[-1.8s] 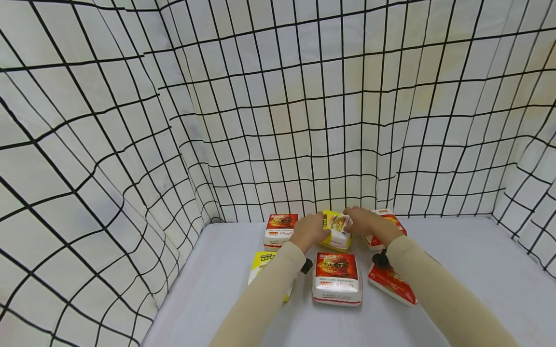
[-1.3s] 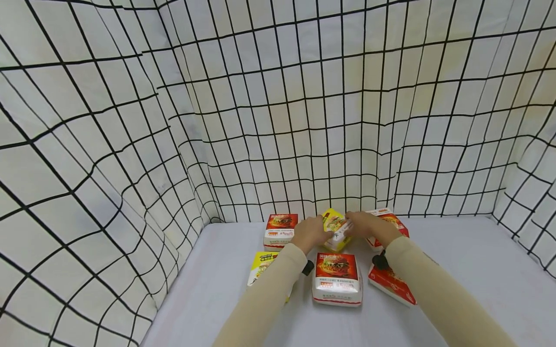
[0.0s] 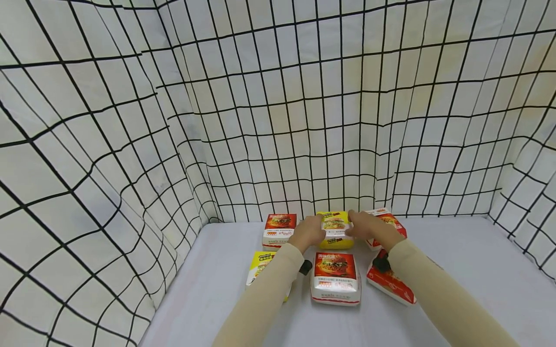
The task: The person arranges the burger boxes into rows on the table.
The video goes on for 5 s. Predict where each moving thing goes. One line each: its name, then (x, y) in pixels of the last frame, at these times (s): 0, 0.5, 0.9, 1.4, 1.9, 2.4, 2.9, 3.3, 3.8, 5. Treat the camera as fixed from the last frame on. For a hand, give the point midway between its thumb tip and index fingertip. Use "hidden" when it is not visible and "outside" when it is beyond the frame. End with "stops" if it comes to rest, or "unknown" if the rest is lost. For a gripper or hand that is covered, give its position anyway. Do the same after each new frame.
left hand: (313, 224) (315, 223) (314, 226) (314, 225) (316, 222) (320, 248) (358, 267) (385, 274) (394, 271) (396, 276)
right hand: (335, 227) (336, 225) (335, 227) (335, 226) (331, 225) (343, 245) (370, 249) (392, 247) (403, 253) (407, 260)

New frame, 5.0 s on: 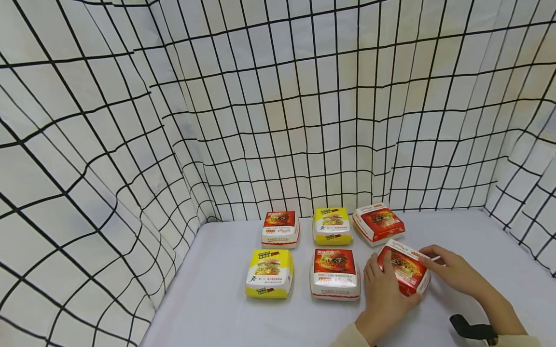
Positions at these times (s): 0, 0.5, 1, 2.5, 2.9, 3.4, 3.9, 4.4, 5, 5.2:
right hand: (405, 255) (408, 256) (412, 259) (410, 257) (409, 250) (411, 254) (415, 257) stops

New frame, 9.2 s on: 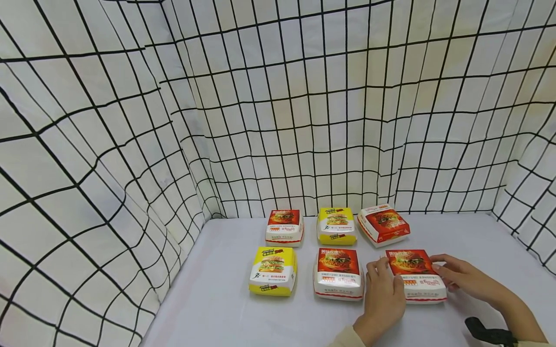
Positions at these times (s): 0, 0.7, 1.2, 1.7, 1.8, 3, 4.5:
left hand: (384, 265) (385, 265) (386, 263) (387, 252) (386, 247) (369, 216) (370, 231)
right hand: (418, 261) (419, 262) (421, 259) (427, 254) (427, 252) (398, 215) (392, 224)

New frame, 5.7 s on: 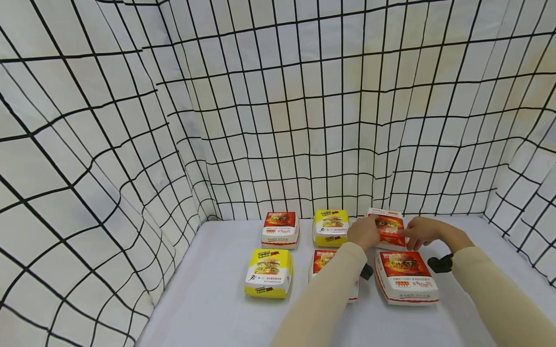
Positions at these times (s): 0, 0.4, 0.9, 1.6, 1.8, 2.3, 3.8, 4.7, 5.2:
right hand: (390, 236) (396, 223) (387, 216) (385, 222) (386, 223) (389, 225) (387, 222) (393, 226) (394, 228)

